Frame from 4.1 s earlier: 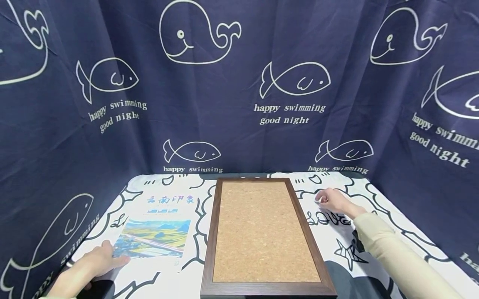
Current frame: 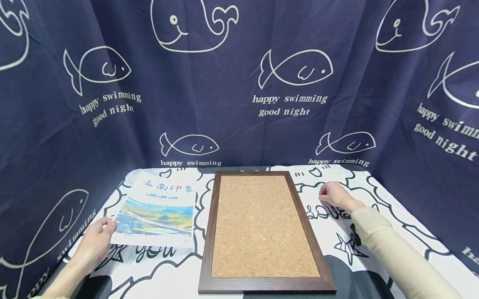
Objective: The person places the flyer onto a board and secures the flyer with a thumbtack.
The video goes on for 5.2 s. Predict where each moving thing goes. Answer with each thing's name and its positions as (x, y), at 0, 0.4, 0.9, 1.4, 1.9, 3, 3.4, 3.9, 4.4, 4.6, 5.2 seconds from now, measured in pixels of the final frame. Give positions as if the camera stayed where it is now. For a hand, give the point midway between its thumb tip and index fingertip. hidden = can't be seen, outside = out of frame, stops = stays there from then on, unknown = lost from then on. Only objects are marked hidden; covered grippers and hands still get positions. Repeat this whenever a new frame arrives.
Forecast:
printed landscape flyer: (158, 208) (164, 195) (173, 185) (194, 181) (211, 181) (243, 194) (249, 200) (255, 213) (259, 216) stops
left hand: (118, 225) (122, 213) (134, 203) (156, 200) (175, 202) (211, 214) (217, 218) (226, 224) (234, 232) (236, 234) (231, 240)

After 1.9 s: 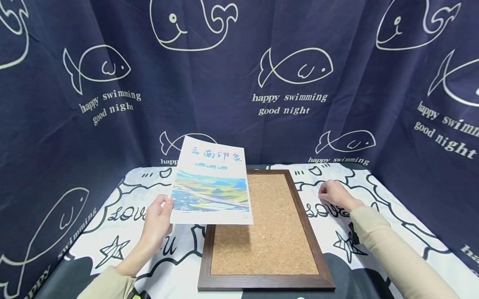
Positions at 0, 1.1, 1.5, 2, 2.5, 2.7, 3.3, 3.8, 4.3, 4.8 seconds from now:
printed landscape flyer: (211, 179) (242, 193) (249, 199) (254, 212) (259, 215) stops
small thumbtack: hidden hidden hidden hidden hidden hidden hidden (317, 192) (302, 180) (281, 174)
left hand: (175, 201) (210, 212) (217, 216) (226, 222) (234, 230) (236, 232) (230, 238) (229, 221) (237, 231) (237, 232)
right hand: (325, 197) (325, 196) (325, 196) (325, 197) (326, 197) (325, 197) (325, 197) (322, 194) (307, 184) (287, 177)

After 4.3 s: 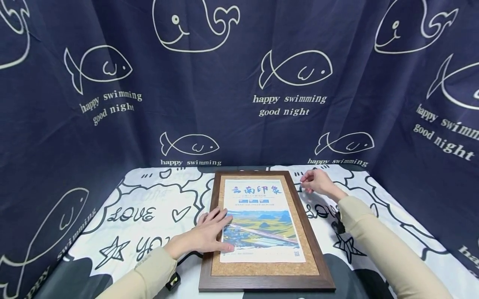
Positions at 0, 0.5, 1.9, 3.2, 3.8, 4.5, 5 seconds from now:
small thumbtack: (302, 181) (282, 175) (255, 181) stops
right hand: (307, 185) (287, 178) (260, 181) stops

